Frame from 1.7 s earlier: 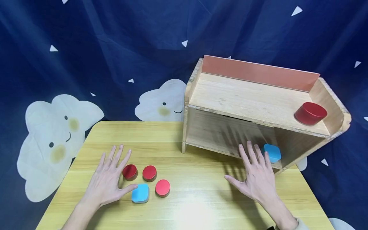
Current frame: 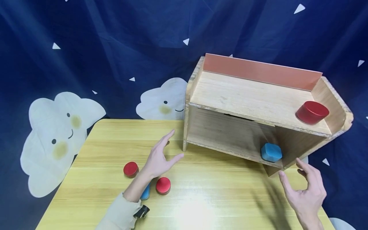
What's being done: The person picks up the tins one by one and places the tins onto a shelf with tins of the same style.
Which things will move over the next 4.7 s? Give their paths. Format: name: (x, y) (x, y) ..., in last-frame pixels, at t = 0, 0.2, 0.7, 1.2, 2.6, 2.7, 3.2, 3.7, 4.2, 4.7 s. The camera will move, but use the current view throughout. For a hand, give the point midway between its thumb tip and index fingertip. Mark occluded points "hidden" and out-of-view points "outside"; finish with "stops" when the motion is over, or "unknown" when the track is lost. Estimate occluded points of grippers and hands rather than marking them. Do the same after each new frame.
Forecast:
wooden two-tier shelf: (255, 113) (255, 113) (255, 113) (255, 113) (254, 113) (254, 113) (253, 113) (254, 113) (238, 110) (226, 107)
left hand: (178, 143) (180, 140) (184, 132) (186, 126) (185, 125) (185, 125) (185, 125) (185, 125) (174, 125) (164, 125)
right hand: (291, 164) (298, 165) (305, 161) (302, 158) (300, 155) (300, 155) (300, 156) (300, 157) (286, 148) (274, 141)

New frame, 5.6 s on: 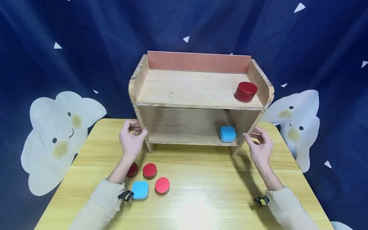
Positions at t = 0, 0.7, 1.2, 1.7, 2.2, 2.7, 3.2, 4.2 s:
round red tin: (132, 170) (132, 170) (132, 170) (132, 170) (132, 170) (132, 170) (130, 170) (134, 158)
left hand: (140, 126) (138, 126) (135, 133) (128, 147) (130, 159) (130, 167) (129, 171) (132, 160)

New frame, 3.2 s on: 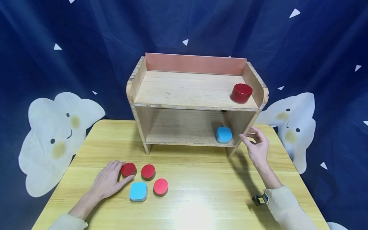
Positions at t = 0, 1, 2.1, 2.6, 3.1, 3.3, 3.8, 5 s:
round red tin: (129, 171) (133, 158) (168, 142) (186, 128) (207, 116) (211, 110) (219, 103) (221, 93)
left hand: (128, 172) (131, 161) (168, 144) (185, 130) (206, 117) (211, 112) (218, 105) (220, 92)

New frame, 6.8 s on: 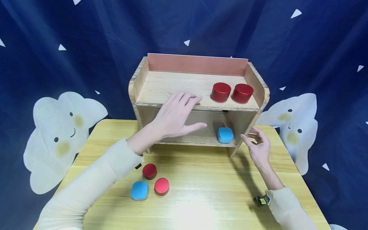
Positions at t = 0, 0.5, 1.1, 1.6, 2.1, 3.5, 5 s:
square blue tin: (140, 190) (140, 190) (140, 190) (140, 190) (140, 190) (140, 190) (147, 182)
left hand: (203, 111) (193, 128) (167, 140) (155, 153) (148, 164) (139, 193) (145, 184)

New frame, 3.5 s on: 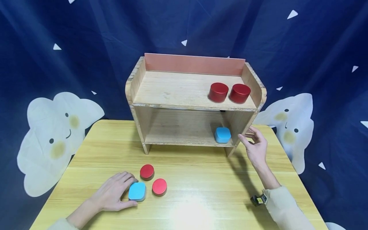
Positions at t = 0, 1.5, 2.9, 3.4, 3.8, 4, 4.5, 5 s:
square blue tin: (137, 192) (144, 183) (173, 158) (184, 152) (194, 148) (197, 145) (203, 141) (206, 137)
left hand: (136, 194) (143, 185) (171, 162) (182, 155) (192, 151) (195, 148) (202, 144) (205, 141)

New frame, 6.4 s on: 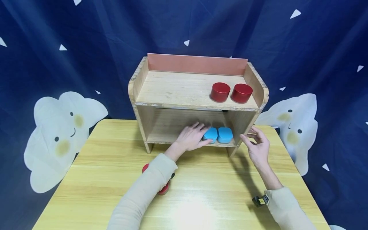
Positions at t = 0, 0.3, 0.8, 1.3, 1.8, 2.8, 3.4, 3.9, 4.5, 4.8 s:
left hand: (211, 135) (211, 134) (203, 135) (191, 141) (178, 152) (152, 168) (149, 170) (150, 171) (150, 169) (151, 167)

